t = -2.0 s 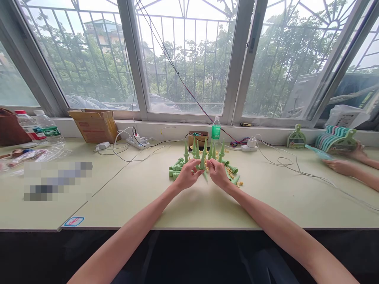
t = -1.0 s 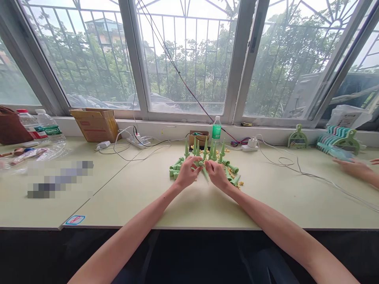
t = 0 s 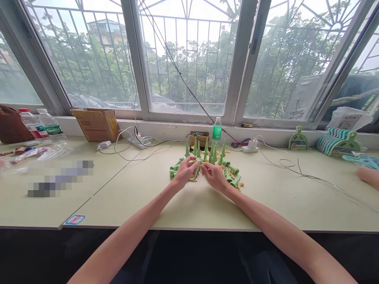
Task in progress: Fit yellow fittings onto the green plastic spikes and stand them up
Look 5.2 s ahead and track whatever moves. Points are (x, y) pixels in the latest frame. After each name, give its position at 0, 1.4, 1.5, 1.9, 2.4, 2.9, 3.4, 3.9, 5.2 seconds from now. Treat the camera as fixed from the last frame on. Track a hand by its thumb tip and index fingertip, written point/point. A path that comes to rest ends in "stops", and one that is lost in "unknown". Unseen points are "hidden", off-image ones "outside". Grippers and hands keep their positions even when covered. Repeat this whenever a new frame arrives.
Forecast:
left hand: (202, 161)/(198, 160) (203, 163)/(201, 161) (202, 161)/(200, 160) (204, 165)/(201, 162) (204, 165)/(201, 160) (196, 157)/(197, 177) (196, 158)/(199, 178) (196, 157)/(203, 176) (204, 164)/(202, 169)

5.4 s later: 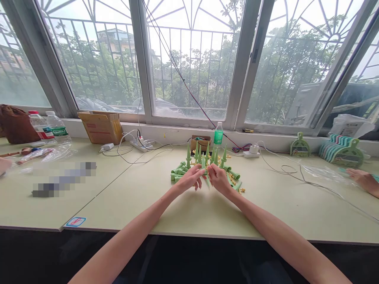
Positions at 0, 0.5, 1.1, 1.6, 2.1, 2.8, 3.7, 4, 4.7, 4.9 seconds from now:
left hand: (207, 170)/(204, 172) (207, 173)/(206, 170) (205, 172)/(208, 168) (205, 169)/(203, 164) (205, 166)/(203, 177) (208, 175)/(204, 169) (199, 161)/(201, 180) (202, 164)/(204, 179) (208, 174)/(206, 172) (207, 173)/(203, 171)

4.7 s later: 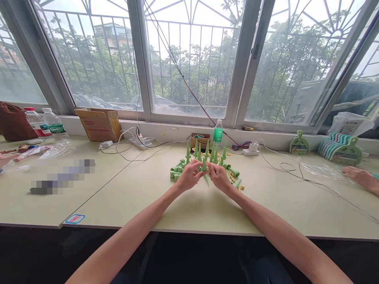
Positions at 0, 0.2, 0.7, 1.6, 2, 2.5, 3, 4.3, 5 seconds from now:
green plastic spike: (204, 164) (202, 166) (203, 170) (204, 172) (204, 171) (205, 175) (204, 172) (200, 180) (201, 178)
left hand: (207, 172)/(206, 170) (206, 170)/(203, 169) (203, 162)/(202, 165) (198, 158)/(201, 165) (201, 160)/(202, 179) (209, 170)/(204, 168) (208, 171)/(204, 166) (207, 168)/(212, 168) (204, 167)/(213, 165)

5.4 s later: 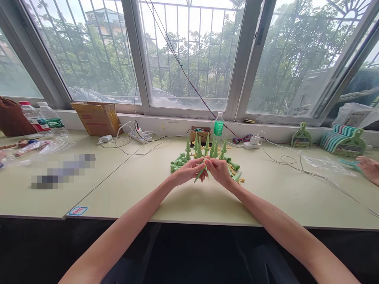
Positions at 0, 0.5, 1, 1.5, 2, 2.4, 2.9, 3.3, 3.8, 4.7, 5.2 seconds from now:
left hand: (205, 164)/(211, 158) (205, 166)/(210, 158) (205, 166)/(210, 157) (205, 165)/(210, 158) (202, 159)/(210, 158) (204, 161)/(211, 159) (207, 166)/(202, 162) (205, 166)/(204, 168) (203, 164)/(204, 168) (197, 156)/(197, 161) (198, 163)/(198, 162)
right hand: (206, 161)/(211, 172) (206, 161)/(212, 172) (205, 161)/(211, 172) (206, 161)/(211, 172) (205, 161)/(210, 173) (205, 160)/(208, 172) (214, 153)/(214, 164) (210, 156)/(213, 163) (208, 159)/(211, 165) (206, 161)/(208, 166) (205, 164)/(204, 166)

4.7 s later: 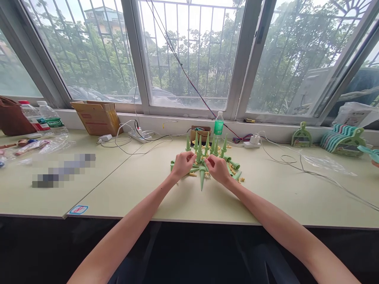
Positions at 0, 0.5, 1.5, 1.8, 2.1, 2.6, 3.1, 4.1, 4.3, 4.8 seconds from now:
green plastic spike: (202, 178) (202, 178) (202, 178) (202, 178) (202, 178) (202, 178) (202, 178) (202, 180) (202, 180) (198, 171)
left hand: (197, 155)/(196, 160) (198, 162)/(198, 161) (199, 167)/(198, 172) (199, 167)/(197, 173) (199, 165)/(197, 172) (203, 162)/(205, 164) (206, 165)/(208, 163) (204, 171)/(207, 168) (203, 170)/(207, 169) (198, 160)/(202, 160)
right hand: (206, 160)/(208, 166) (205, 163)/(203, 165) (206, 162)/(202, 163) (205, 162)/(203, 163) (206, 162)/(203, 163) (206, 162)/(204, 159) (206, 164)/(203, 161) (210, 157)/(208, 160) stops

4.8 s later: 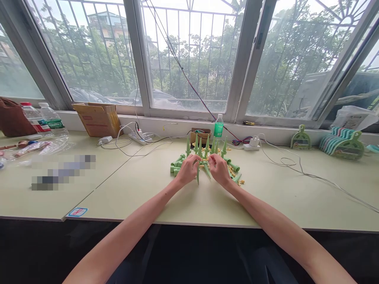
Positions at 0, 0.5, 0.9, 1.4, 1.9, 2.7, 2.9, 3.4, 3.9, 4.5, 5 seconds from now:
left hand: (198, 162)/(202, 162) (197, 160)/(200, 160) (198, 160)/(200, 159) (199, 160)/(201, 159) (199, 160)/(201, 159) (201, 160)/(203, 159) (203, 161)/(204, 160) (204, 168)/(205, 160) stops
right hand: (211, 158)/(209, 162) (209, 160)/(208, 164) (209, 160)/(207, 164) (207, 161)/(207, 166) (206, 161)/(207, 167) (207, 160)/(210, 168) (207, 159)/(210, 168) (206, 159)/(210, 170) (206, 159)/(211, 170) (207, 159)/(210, 171) (206, 160)/(208, 168)

